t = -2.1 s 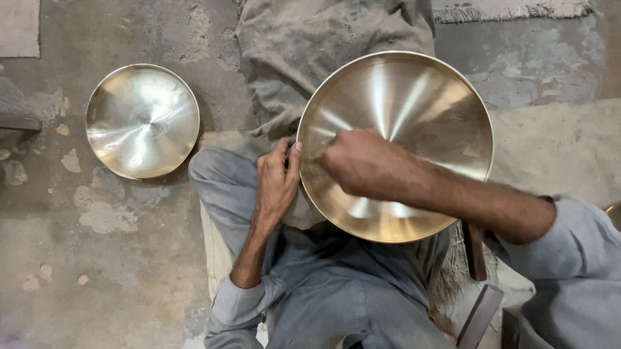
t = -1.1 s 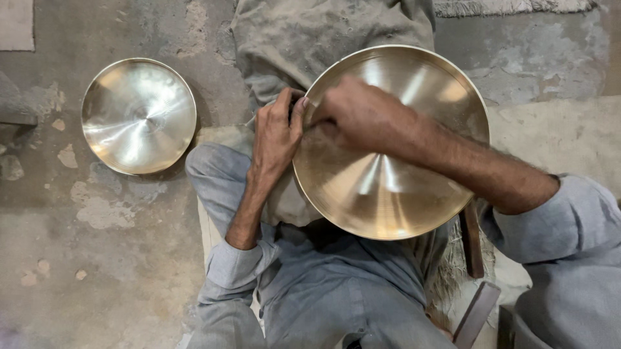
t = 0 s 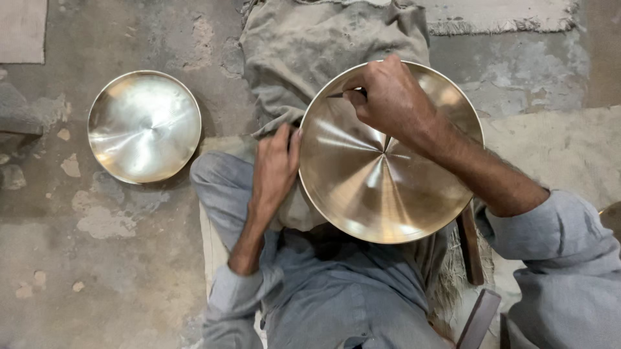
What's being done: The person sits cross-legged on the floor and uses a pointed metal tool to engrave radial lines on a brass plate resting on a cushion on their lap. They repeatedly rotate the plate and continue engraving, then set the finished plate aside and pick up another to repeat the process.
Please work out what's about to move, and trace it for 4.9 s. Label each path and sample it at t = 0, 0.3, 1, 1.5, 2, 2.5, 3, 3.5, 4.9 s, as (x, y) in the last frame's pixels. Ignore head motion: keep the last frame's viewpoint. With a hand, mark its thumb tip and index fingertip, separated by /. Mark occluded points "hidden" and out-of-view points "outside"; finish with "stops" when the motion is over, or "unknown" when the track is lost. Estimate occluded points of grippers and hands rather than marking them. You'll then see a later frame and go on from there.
large brass plate: (390, 151) (390, 152) (392, 152) (392, 154) (391, 155) (391, 154) (389, 153) (380, 154) (374, 152)
dark pointed metal tool: (353, 92) (356, 91) (356, 91) (354, 94) (345, 107) (352, 98) (355, 95) (340, 125) (333, 125)
left hand: (299, 131)/(294, 139) (311, 180)/(305, 196) (303, 131)/(298, 136) (305, 136)/(296, 146) (308, 143)/(297, 148) (301, 145)/(294, 156) (304, 164)/(300, 174) (296, 161)/(295, 167) (297, 143)/(295, 133)
right hand: (360, 91)/(347, 86) (360, 92)/(353, 89) (365, 90)/(356, 89) (368, 94)/(356, 96) (355, 103)/(350, 112) (358, 99)/(352, 96) (361, 93)/(355, 90) (338, 129)/(333, 122) (334, 159)/(327, 149)

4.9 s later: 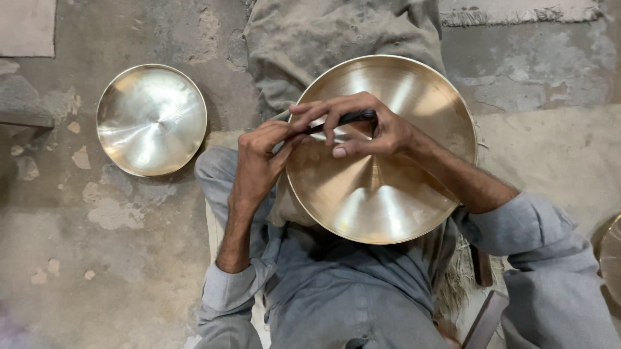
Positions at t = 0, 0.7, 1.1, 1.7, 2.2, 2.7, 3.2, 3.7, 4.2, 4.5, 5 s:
dark pointed metal tool: (339, 121) (329, 124) (328, 119) (327, 119) (328, 118) (328, 119) (328, 119) (328, 118) (331, 111) (333, 117) (334, 125)
left hand: (301, 139)/(300, 128) (302, 141)/(306, 116) (293, 136)/(295, 129) (287, 137)/(290, 129) (288, 136)/(297, 120) (285, 137)/(297, 118) (288, 137)/(296, 122) (292, 135)/(299, 114) (286, 133)/(287, 121) (282, 132)/(279, 119) (301, 136)/(304, 118)
right hand: (338, 156)/(331, 146) (326, 136)/(325, 150) (323, 126)/(324, 144) (320, 124)/(319, 142) (320, 124)/(311, 140) (319, 123)/(309, 136) (319, 123)/(309, 138) (318, 124)/(310, 140) (325, 109)/(315, 126) (326, 124)/(321, 135) (327, 138)/(323, 136)

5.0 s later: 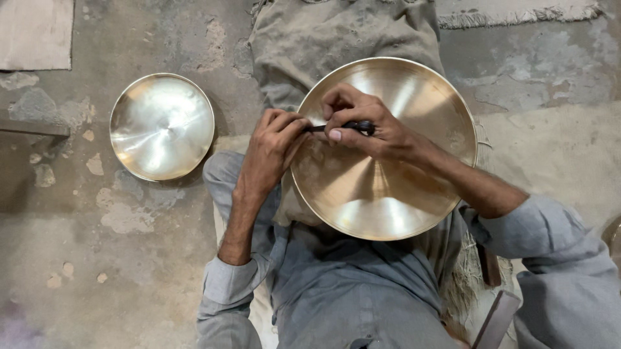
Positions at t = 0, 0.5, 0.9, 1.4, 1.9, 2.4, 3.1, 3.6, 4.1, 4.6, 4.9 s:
dark pointed metal tool: (338, 127) (332, 125) (326, 120) (316, 157) (354, 215) (320, 139) (363, 219) (327, 117) (320, 155) (327, 187) (319, 167)
left hand: (305, 139)/(308, 121) (312, 141)/(311, 126) (283, 128)/(287, 121) (295, 131)/(298, 120) (298, 130)/(300, 120) (299, 129)/(301, 121) (299, 126)/(302, 121) (297, 136)/(298, 131) (298, 163)/(303, 162) (302, 110)/(304, 110) (304, 166)/(301, 177)
right hand: (330, 139)/(327, 138) (347, 133)/(350, 137) (341, 133)/(339, 131) (335, 165)/(327, 159) (358, 208)/(356, 215) (333, 142)/(324, 143) (368, 210)/(389, 212) (341, 122)/(329, 118) (336, 159)/(329, 151) (354, 187)/(331, 180) (339, 173)/(328, 165)

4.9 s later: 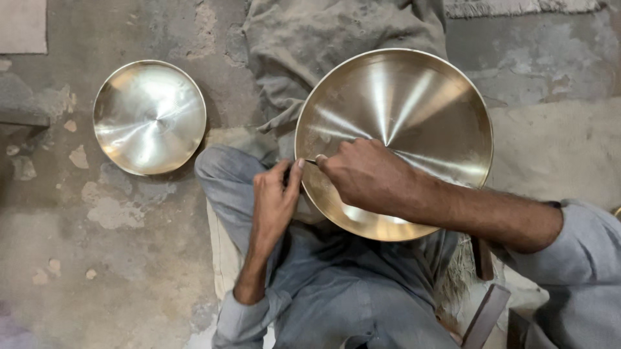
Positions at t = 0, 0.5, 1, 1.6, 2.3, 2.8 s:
dark pointed metal tool: (316, 163) (347, 205) (324, 140) (316, 150) (353, 210) (331, 115)
left hand: (300, 161)/(297, 172) (317, 90)/(306, 103) (318, 88)/(305, 98) (298, 131)/(297, 137) (316, 91)/(308, 94) (299, 138)/(298, 152)
right hand: (336, 169)/(325, 161) (350, 206)/(383, 202) (332, 138)/(321, 146) (339, 154)/(331, 151) (364, 197)/(362, 205) (341, 113)/(331, 117)

